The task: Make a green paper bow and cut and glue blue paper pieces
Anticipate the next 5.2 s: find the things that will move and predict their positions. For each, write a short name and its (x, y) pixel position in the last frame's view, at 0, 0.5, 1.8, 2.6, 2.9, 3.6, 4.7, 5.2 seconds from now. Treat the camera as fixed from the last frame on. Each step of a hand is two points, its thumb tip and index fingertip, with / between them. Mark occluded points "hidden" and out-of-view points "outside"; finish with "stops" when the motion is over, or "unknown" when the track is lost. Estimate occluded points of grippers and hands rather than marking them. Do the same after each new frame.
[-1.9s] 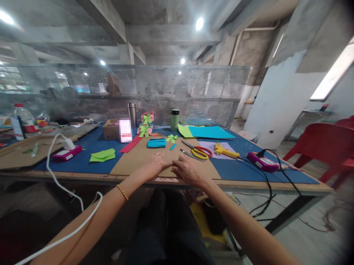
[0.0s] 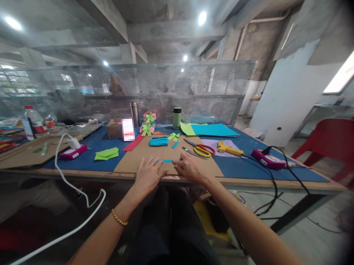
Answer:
long narrow blue paper strip: (168, 161) (167, 161) (170, 161) (167, 161) (170, 151) (168, 157) (167, 150) (169, 151)
yellow and red handled scissors: (200, 148) (200, 148) (200, 148) (200, 148) (200, 148) (200, 148) (198, 147) (195, 139)
left hand: (167, 170)/(163, 162) (175, 172)/(171, 163) (164, 171)/(157, 162) (159, 170)/(154, 160) (161, 159)/(161, 156) (168, 150)/(163, 154) (170, 146)/(166, 148) (168, 145)/(165, 148)
right hand: (175, 165)/(175, 166) (175, 167)/(176, 166) (186, 166)/(189, 171) (179, 160)/(180, 162) (176, 158)/(177, 160) (170, 160)/(175, 165) (197, 146)/(197, 148) (197, 144)/(195, 137)

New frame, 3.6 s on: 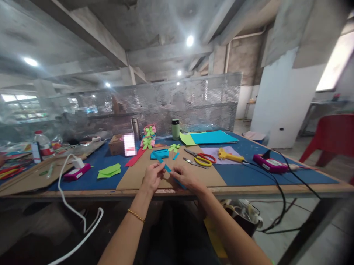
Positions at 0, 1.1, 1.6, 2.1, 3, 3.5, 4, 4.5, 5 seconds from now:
long narrow blue paper strip: (168, 169) (168, 163) (169, 163) (166, 162) (167, 164) (169, 165) (169, 165) (170, 166) (171, 167)
yellow and red handled scissors: (201, 158) (197, 157) (194, 149) (190, 155) (179, 170) stops
left hand: (168, 163)/(164, 167) (169, 159)/(166, 161) (167, 158)/(165, 160) (164, 156)/(161, 157) (162, 158)/(159, 160) (164, 158)/(160, 160) (165, 158)/(161, 161) (167, 160)/(163, 163) (168, 162)/(165, 164)
right hand: (171, 172)/(177, 178) (196, 156)/(197, 158) (196, 154)/(194, 147) unknown

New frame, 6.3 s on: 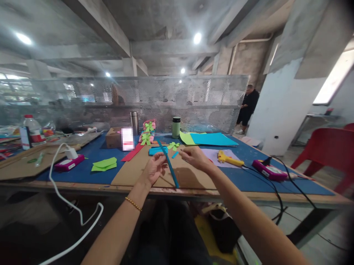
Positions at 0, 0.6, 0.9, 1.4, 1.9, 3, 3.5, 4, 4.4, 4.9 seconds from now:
long narrow blue paper strip: (169, 163) (167, 170) (175, 170) (175, 169) (177, 168) (174, 167) stops
yellow and red handled scissors: (183, 152) (197, 159) (195, 159) (188, 154) (191, 153) stops
yellow hot glue gun: (228, 159) (228, 159) (228, 159) (228, 159) (227, 158) (206, 157) (193, 162) (188, 161) (185, 161) (189, 159)
left hand: (168, 157)/(164, 156) (157, 164)/(157, 162) (166, 171)/(166, 171) (165, 170)/(167, 170) (166, 169)/(166, 171) stops
right hand: (181, 154)/(184, 160) (176, 170)/(177, 169) (197, 160)/(201, 162) (190, 155)/(191, 155) (223, 160)/(221, 161) (208, 157)/(205, 168) (198, 163)/(195, 175) unknown

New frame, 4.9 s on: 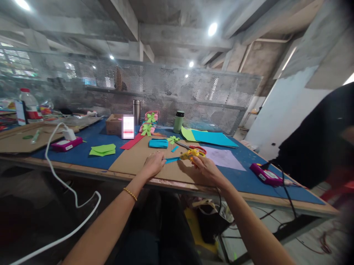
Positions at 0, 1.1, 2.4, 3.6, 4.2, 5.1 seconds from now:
yellow hot glue gun: (192, 154) (199, 152) (184, 155) (175, 157) (169, 158) (168, 158)
left hand: (164, 160)/(164, 162) (164, 160)/(163, 162) (164, 160)/(164, 161) (152, 162)/(152, 166) stops
right hand: (193, 156)/(194, 166) (199, 154)/(202, 165) (184, 158)/(187, 169) (177, 159)/(181, 172) (171, 160)/(175, 173) (170, 160)/(173, 173)

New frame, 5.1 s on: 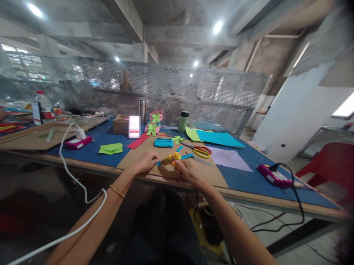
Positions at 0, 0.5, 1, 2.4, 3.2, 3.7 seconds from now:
yellow hot glue gun: (174, 158) (174, 158) (215, 150) (230, 166) stops
left hand: (157, 161)/(157, 165) (156, 161)/(157, 165) (156, 161)/(158, 164) (164, 164)/(168, 165) (170, 164)/(178, 162) (170, 164)/(178, 162)
right hand: (175, 160)/(178, 172) (175, 160)/(178, 173) (214, 153)/(213, 163) (186, 164)/(182, 167) (195, 159)/(191, 159) (198, 161)/(192, 158)

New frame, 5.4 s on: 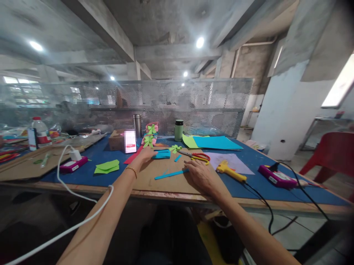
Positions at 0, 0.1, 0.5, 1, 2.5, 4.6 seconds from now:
long narrow blue paper strip: (171, 174) (171, 174) (175, 173) (176, 173) (179, 173) (168, 186)
yellow hot glue gun: (230, 172) (230, 172) (230, 172) (230, 172) (225, 168) (186, 178)
wide folded blue paper piece: (161, 155) (162, 154) (162, 154) (151, 157) (165, 170) (168, 172)
left hand: (157, 152)/(154, 149) (162, 156)/(155, 146) (173, 157)/(167, 149) (143, 163)/(154, 162) (159, 176)/(161, 174) (161, 186)/(167, 181)
right hand: (189, 169)/(185, 168) (190, 169)/(186, 171) (202, 163)/(194, 160) (200, 164)/(194, 162) (229, 174)/(233, 175) (189, 182)/(187, 189)

